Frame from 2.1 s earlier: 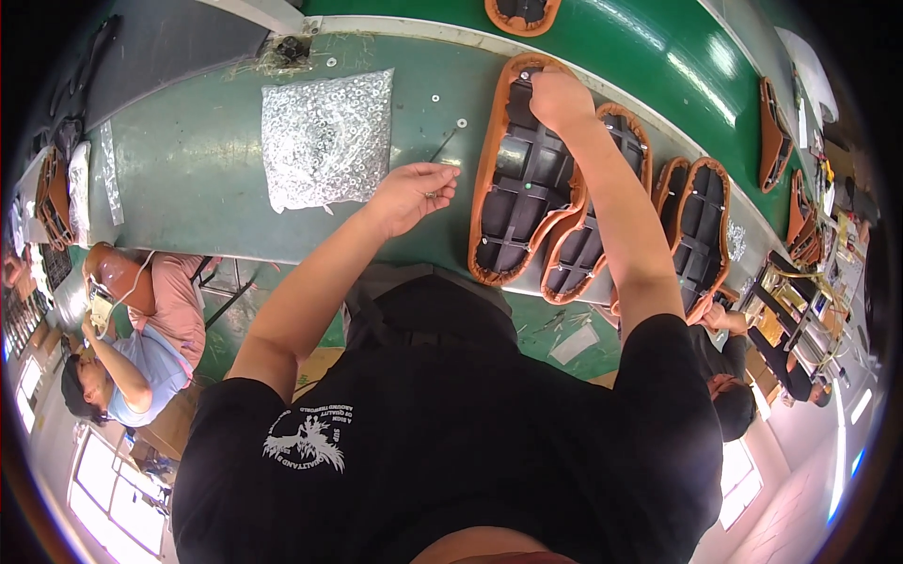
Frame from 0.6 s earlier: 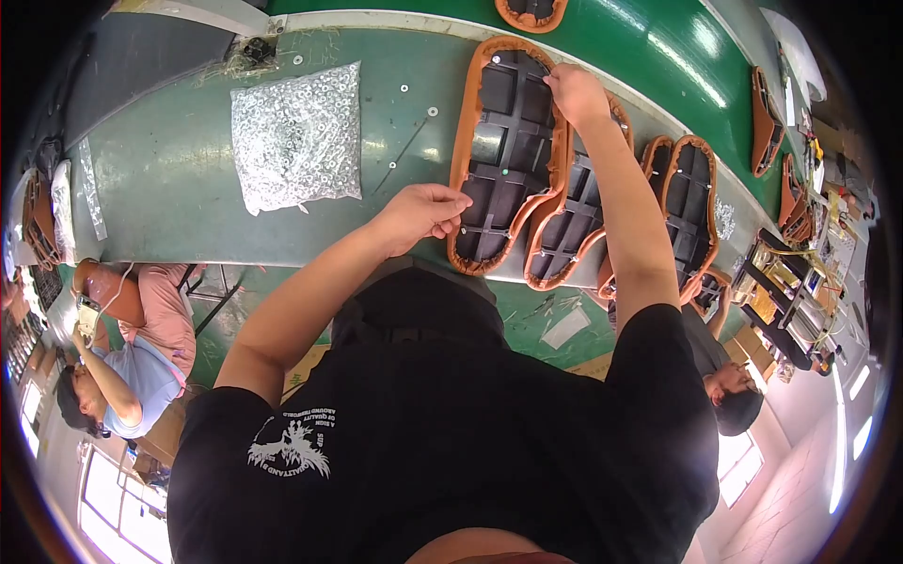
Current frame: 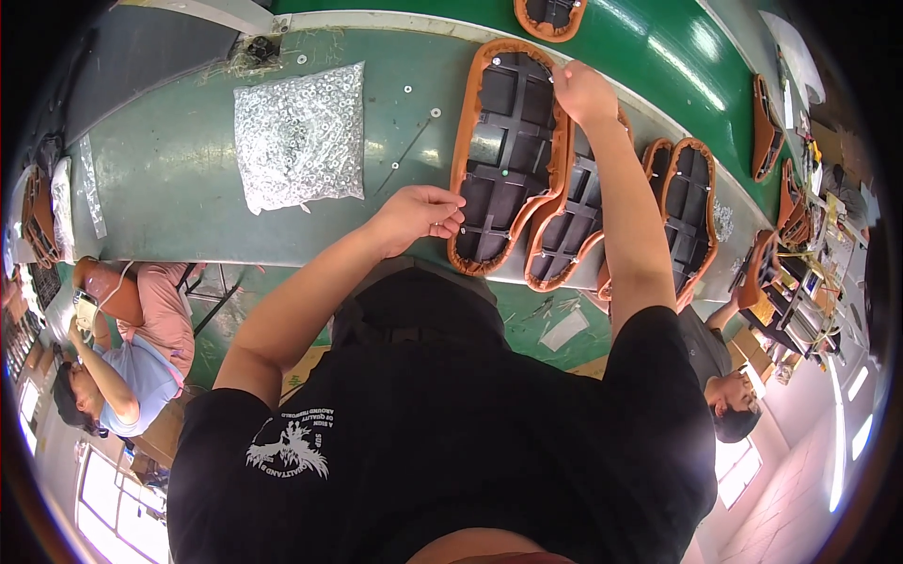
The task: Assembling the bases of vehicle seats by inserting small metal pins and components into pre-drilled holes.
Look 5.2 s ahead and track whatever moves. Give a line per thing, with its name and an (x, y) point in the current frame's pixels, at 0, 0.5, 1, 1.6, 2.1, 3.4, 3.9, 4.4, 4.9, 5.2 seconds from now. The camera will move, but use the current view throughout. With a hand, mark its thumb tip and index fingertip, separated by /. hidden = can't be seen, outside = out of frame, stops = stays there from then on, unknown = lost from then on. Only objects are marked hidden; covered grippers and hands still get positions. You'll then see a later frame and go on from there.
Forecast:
left hand: (454, 205)/(461, 207) (455, 208)/(460, 212) (455, 203)/(453, 215) (459, 202)/(465, 215) (466, 264)/(470, 269) (457, 258)/(454, 265) (454, 254)/(454, 261) (459, 255)/(453, 263) (423, 233)/(428, 236) (345, 179)/(354, 172)
right hand: (555, 74)/(564, 80) (553, 81)/(555, 82) (553, 73)/(565, 86) (501, 177)/(500, 170) (492, 267)/(495, 257) (507, 233)/(515, 231) (506, 234)/(516, 238) (474, 272)/(474, 260) (464, 239)/(463, 235) (472, 239)/(471, 234)

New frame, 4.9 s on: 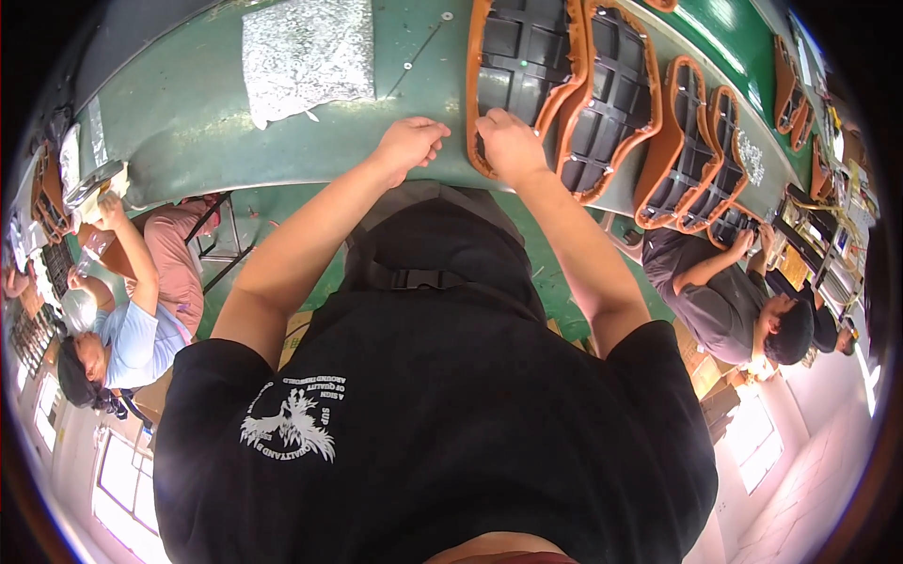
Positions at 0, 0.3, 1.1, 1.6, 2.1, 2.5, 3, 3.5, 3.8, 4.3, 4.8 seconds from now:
orange-rimmed black seat base: (523, 63) (523, 63) (523, 63) (523, 63) (528, 64) (519, 31) outside stops
orange-rimmed black seat base: (611, 102) (611, 102) (611, 102) (611, 102) (611, 102) (611, 102) (611, 102) (597, 98) (504, 68) (497, 55) (497, 55)
handful of small metal pins: hidden hidden hidden hidden hidden hidden (301, 38) (399, 109) (444, 113) (430, 103) (445, 87)
left hand: (442, 130)/(448, 136) (357, 80)/(366, 76) (314, 41)/(307, 22) (316, 42)/(314, 19) (324, 41)/(310, 36) (315, 45)/(307, 38) (309, 37)/(293, 46) (408, 86)/(412, 99) (449, 92)/(461, 103) (436, 72)/(453, 73) (441, 61)/(462, 65)
right hand: (487, 137)/(486, 133) (497, 139)/(495, 134) (492, 145)/(490, 138) (497, 136)/(501, 135) (515, 165)/(523, 171) (510, 132)/(509, 130) outside (636, 113)/(650, 113) (555, 84)/(569, 85) (457, 107)/(456, 100) (470, 86)/(460, 72)

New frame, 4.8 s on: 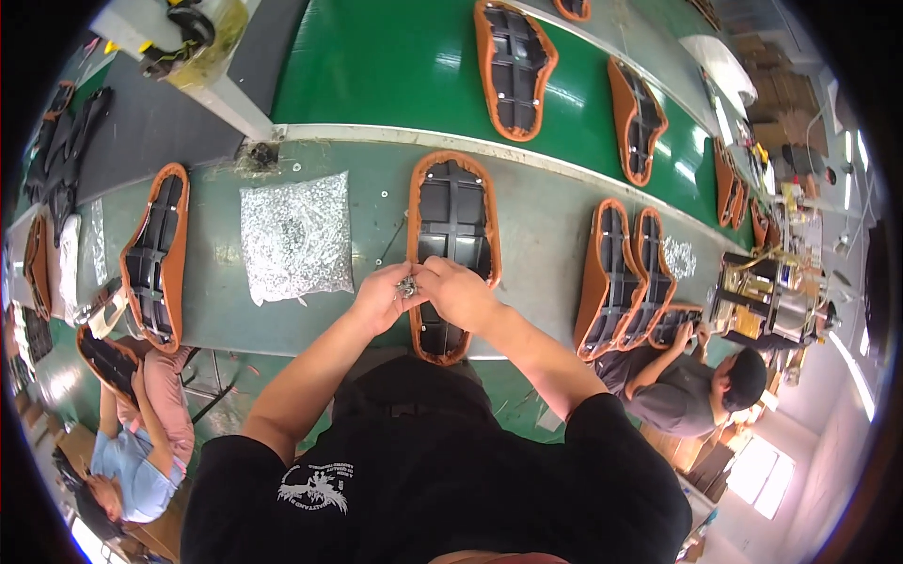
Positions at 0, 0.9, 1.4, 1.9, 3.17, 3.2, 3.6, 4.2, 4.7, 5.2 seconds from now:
handful of small metal pins: (408, 286) (417, 304) (406, 294) (406, 287) (406, 297) (406, 298) (406, 301) (408, 302) (404, 300) (411, 293)
left hand: (404, 263)/(420, 266) (419, 296)/(428, 293) (409, 275)/(418, 284) (412, 256)/(417, 267) (414, 297)/(421, 294) (413, 297)/(420, 295) (407, 287)/(411, 300) (408, 290)/(412, 303) (406, 289)/(407, 303) (409, 284)/(414, 296)
right hand: (428, 291)/(420, 280) (489, 181)/(486, 179) (483, 179)/(486, 177) (425, 265)/(423, 259) (435, 172)/(434, 165) (435, 172)/(433, 165) (436, 171)/(435, 166) (436, 175)/(432, 173) (423, 170)/(432, 170) (447, 215)/(442, 209)

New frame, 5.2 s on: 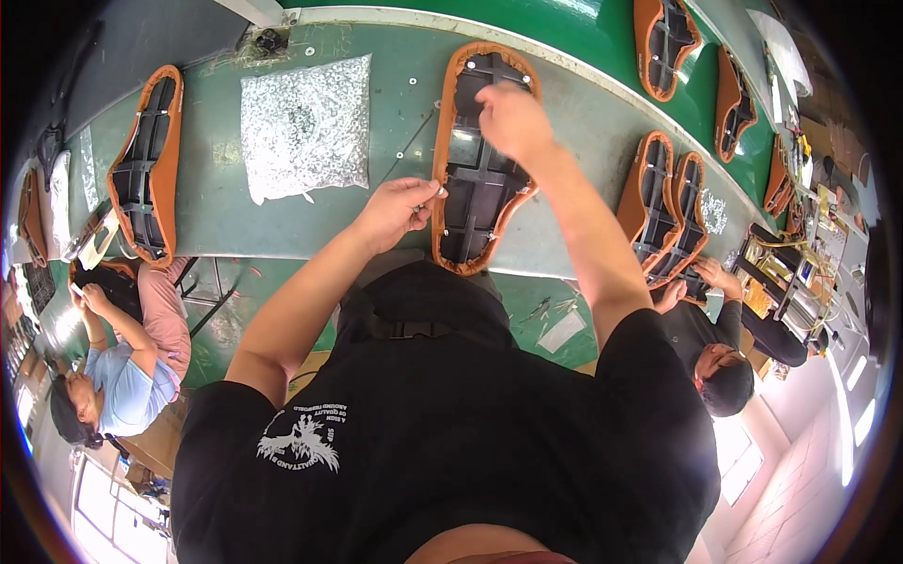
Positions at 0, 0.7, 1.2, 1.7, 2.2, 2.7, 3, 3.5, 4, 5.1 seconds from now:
handful of small metal pins: (436, 195) (467, 261) (433, 266) (438, 255) (432, 254) (431, 256) (435, 253) hidden hidden hidden
left hand: (435, 184)/(439, 198) (469, 250)/(468, 261) (442, 253)/(449, 255) (440, 250)/(447, 249) (434, 250)/(439, 248) (439, 245)/(436, 254) (439, 246)/(437, 253) (429, 238)/(433, 248) (412, 240)/(415, 253) (280, 184)/(281, 184)
right hand: (486, 113)/(480, 105) (481, 264)/(479, 257) (493, 244)/(492, 234) (493, 245)/(493, 238) (495, 246)/(495, 239) (493, 239)/(497, 230) (488, 258)/(488, 242) (443, 242)/(446, 240) (445, 240)/(446, 234) (509, 204)/(535, 192)

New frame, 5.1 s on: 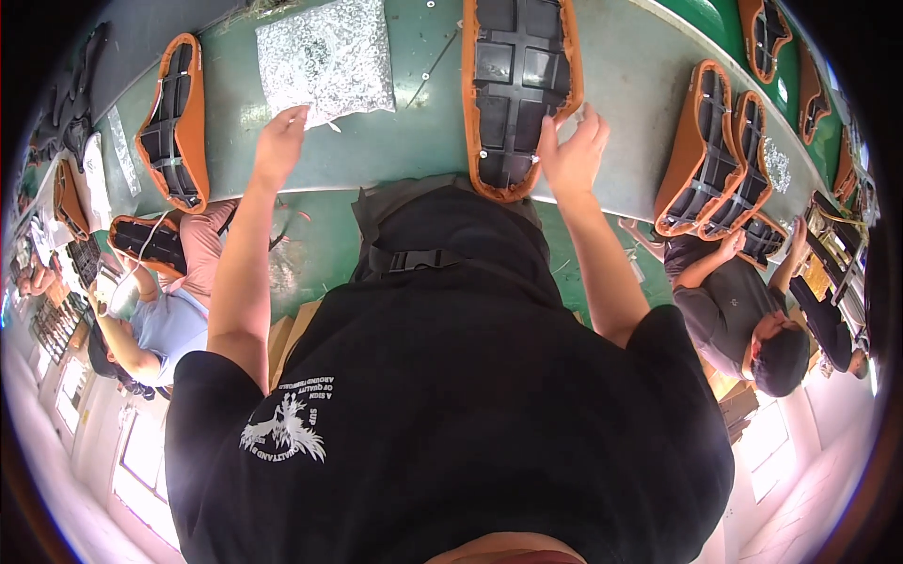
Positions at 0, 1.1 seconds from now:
left hand: (304, 116)/(306, 117) (265, 144)/(264, 144)
right hand: (548, 122)/(578, 111) (470, 154)/(490, 152)

